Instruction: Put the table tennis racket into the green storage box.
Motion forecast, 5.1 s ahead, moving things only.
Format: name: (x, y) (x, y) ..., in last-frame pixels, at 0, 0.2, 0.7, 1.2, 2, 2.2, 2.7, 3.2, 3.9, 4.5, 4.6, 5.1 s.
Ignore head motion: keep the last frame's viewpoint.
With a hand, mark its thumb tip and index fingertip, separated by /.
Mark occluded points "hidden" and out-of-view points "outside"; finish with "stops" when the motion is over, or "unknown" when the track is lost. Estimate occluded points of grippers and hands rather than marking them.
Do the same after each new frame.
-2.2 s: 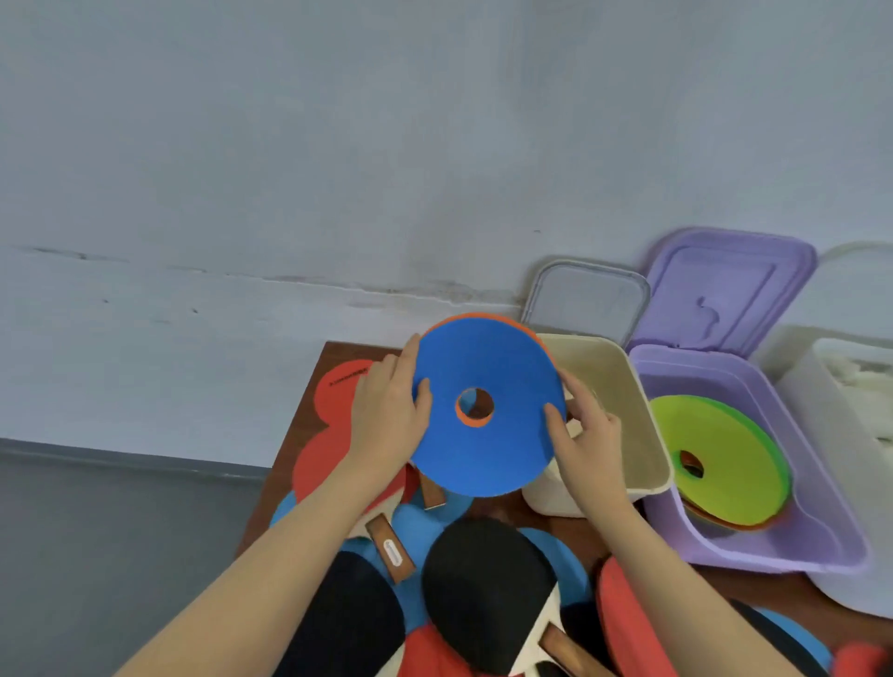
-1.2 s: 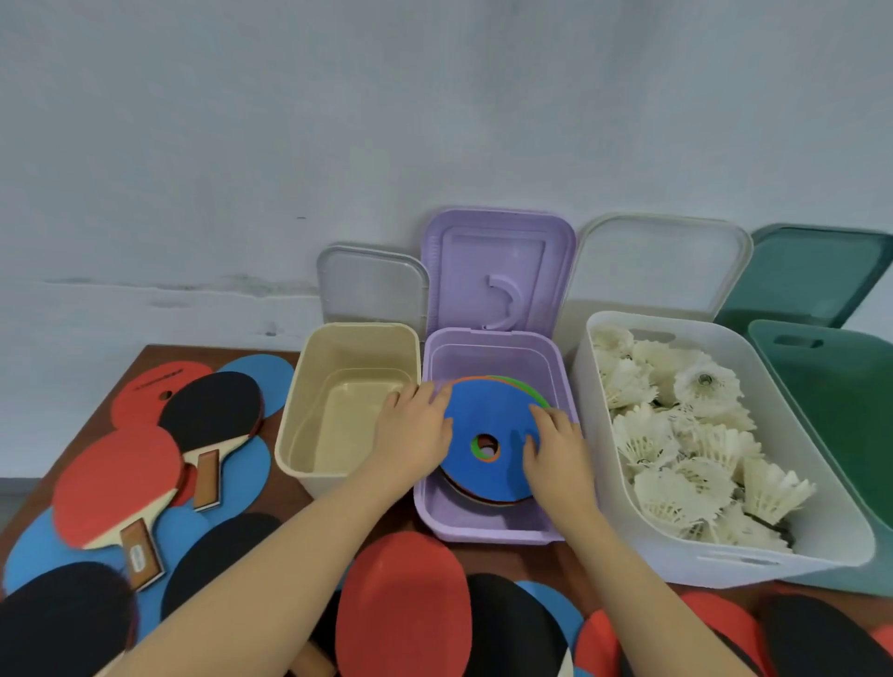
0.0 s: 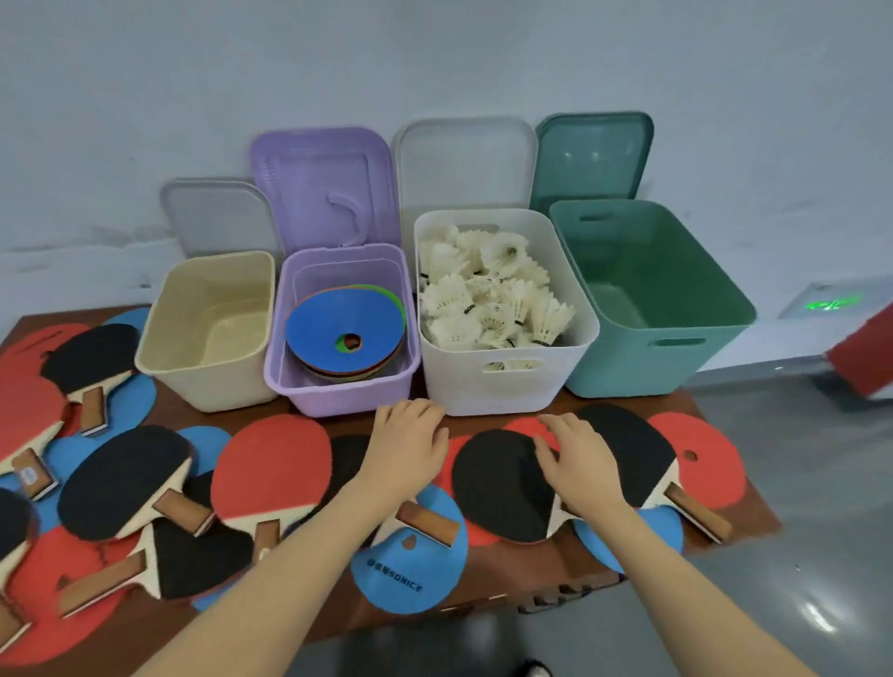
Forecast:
black table tennis racket: (628, 455) (628, 455) (613, 451) (616, 457) (624, 453) (631, 450) (635, 457) (576, 391) (665, 225) (698, 239) stops
black table tennis racket: (508, 486) (508, 486) (504, 481) (499, 488) (493, 489) (497, 490) (474, 471) (382, 387) (523, 213) (588, 206) (597, 215) (605, 300)
left hand: (445, 424)/(448, 403) (518, 445)/(510, 420) (590, 523)/(586, 487) (586, 545)/(580, 532) (573, 506)/(508, 466) (579, 501)/(521, 475) (560, 514)/(504, 469) (467, 443)/(416, 396) (591, 242)/(553, 208) (648, 227)/(615, 203) (659, 233)/(625, 210) (610, 241)/(601, 215)
right hand: (538, 438)/(540, 418) (588, 468)/(598, 424) (616, 496)/(624, 433) (622, 487)/(641, 457) (614, 509)/(619, 441) (625, 505)/(620, 448) (612, 519)/(608, 451) (532, 452)/(544, 371) (614, 286)/(630, 239) (661, 200)/(647, 185) (667, 204)/(645, 200) (641, 252)/(628, 238)

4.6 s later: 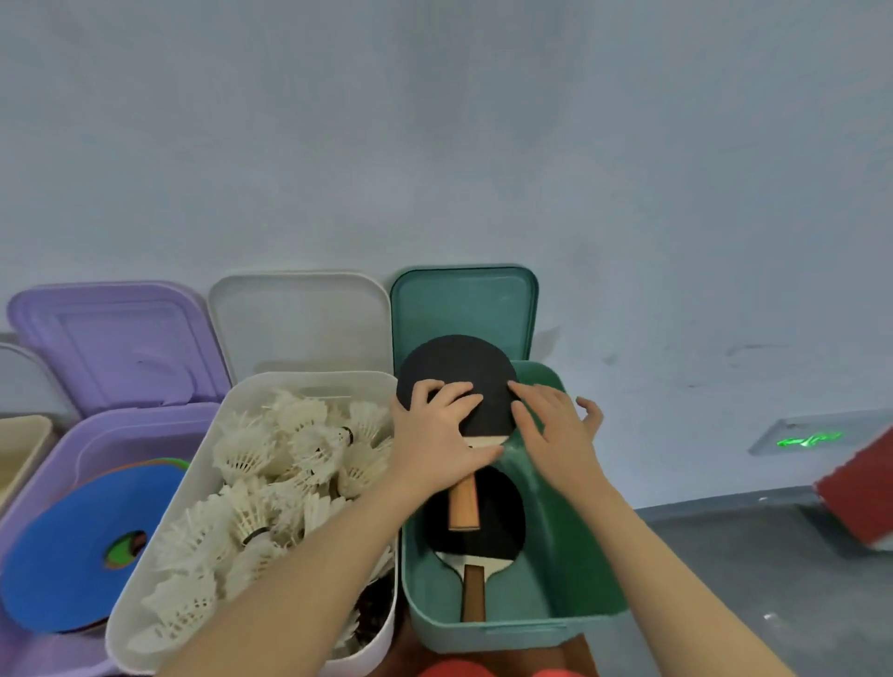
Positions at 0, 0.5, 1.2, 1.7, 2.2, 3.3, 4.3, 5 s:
black table tennis racket: (456, 392) (470, 507) stops
black table tennis racket: outside outside outside outside outside outside outside (455, 490)
red table tennis racket: outside outside outside outside outside outside outside (293, 455)
left hand: (505, 446)/(480, 397) (449, 446)/(447, 404) outside/(64, 651) outside outside outside outside (316, 583)/(286, 459)
right hand: (519, 405)/(506, 384) (500, 455)/(491, 429) outside/(174, 644) outside outside outside outside (416, 569)/(467, 472)

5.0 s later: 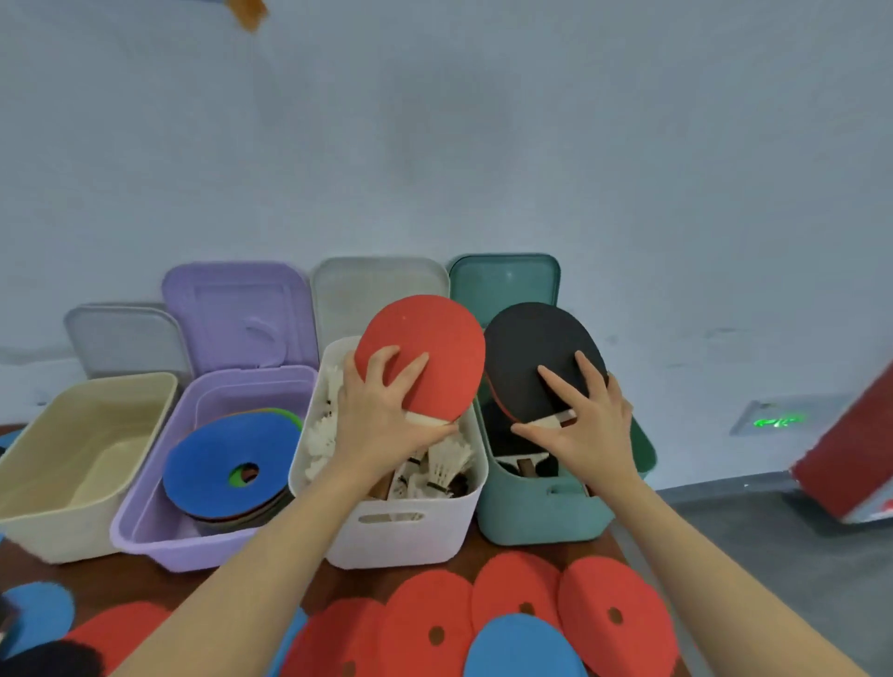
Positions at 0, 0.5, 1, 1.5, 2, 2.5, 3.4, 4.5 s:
black table tennis racket: (543, 363) (534, 394) (549, 422) hidden hidden hidden hidden hidden
red table tennis racket: (420, 359) (474, 331) (532, 356) (512, 424) stops
black table tennis racket: outside outside outside outside outside outside outside (121, 673)
black table tennis racket: (49, 662) (49, 662) (49, 662) (49, 662) (49, 662) (49, 662) (49, 662) outside
left hand: (456, 425)/(420, 357) (510, 375)/(469, 328) (571, 394)/(534, 348) (496, 382)/(483, 357) (301, 450)/(305, 435) (114, 583)/(131, 556) outside outside
right hand: (514, 425)/(540, 368) (519, 418)/(532, 379) (578, 365)/(566, 349) (532, 383)/(521, 365) (375, 440)/(372, 424) (241, 532)/(245, 507) outside outside/(136, 670)

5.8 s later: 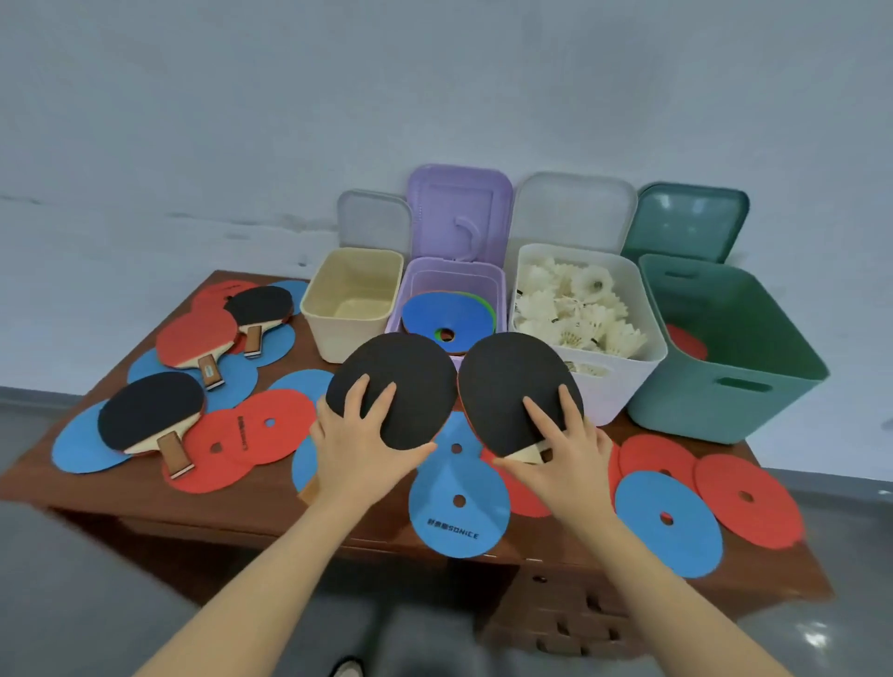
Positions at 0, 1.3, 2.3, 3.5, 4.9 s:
black table tennis racket: (519, 394) (694, 305) hidden hidden hidden
black table tennis racket: (392, 391) (624, 238) (688, 333) (688, 333) hidden
left hand: (430, 441)/(390, 381) (674, 262)/(632, 225) (712, 308)/(697, 277) (404, 374)/(397, 358) (135, 415)/(143, 387)
right hand: (495, 457)/(524, 402) (682, 328)/(697, 300) (743, 305)/(730, 294) (467, 365)/(459, 354) (136, 449)/(157, 394)

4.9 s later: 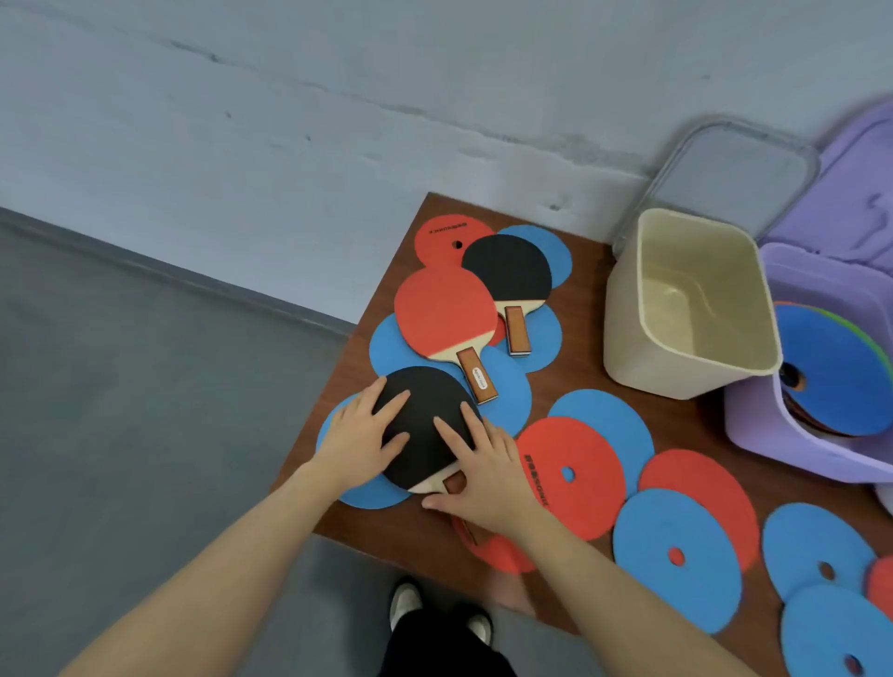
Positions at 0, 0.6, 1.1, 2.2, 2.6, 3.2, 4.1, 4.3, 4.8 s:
black table tennis racket: (424, 427) (495, 428) (575, 368) (530, 336) (547, 341) outside outside outside outside
red table tennis racket: (445, 311) (445, 311) (445, 311) (437, 320) (428, 317) (607, 332) outside outside outside
left hand: (406, 433)/(404, 388) (452, 416)/(452, 383) (480, 363)/(462, 321) (463, 364)/(436, 313) (459, 368)/(431, 319) (678, 446)/(612, 355) outside outside outside
right hand: (426, 495)/(437, 415) (475, 495)/(487, 434) (531, 423)/(561, 385) (498, 393)/(533, 360) (506, 402)/(541, 359) (746, 475)/(813, 423) outside outside outside

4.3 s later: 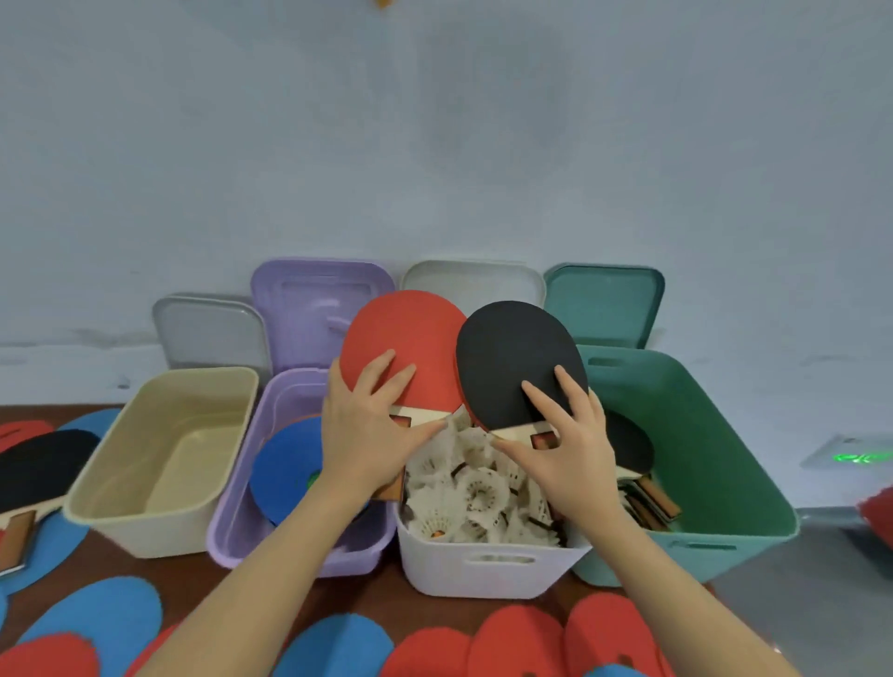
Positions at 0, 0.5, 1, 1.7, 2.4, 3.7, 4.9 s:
black table tennis racket: (520, 367) (652, 399) (659, 423) hidden hidden hidden hidden
red table tennis racket: (405, 355) (537, 351) (618, 361) (618, 422) (618, 422) hidden hidden
black table tennis racket: (42, 472) (42, 472) (42, 472) (42, 472) (42, 472) (42, 472) outside
left hand: (445, 416)/(411, 368) (590, 403)/(534, 359) (664, 404)/(617, 357) (627, 410)/(610, 380) (363, 493)/(345, 457) outside outside
right hand: (494, 440)/(524, 384) (630, 443)/(633, 400) (680, 382)/(665, 354) (653, 421)/(636, 401) (440, 485)/(425, 463) (19, 452)/(19, 435) outside

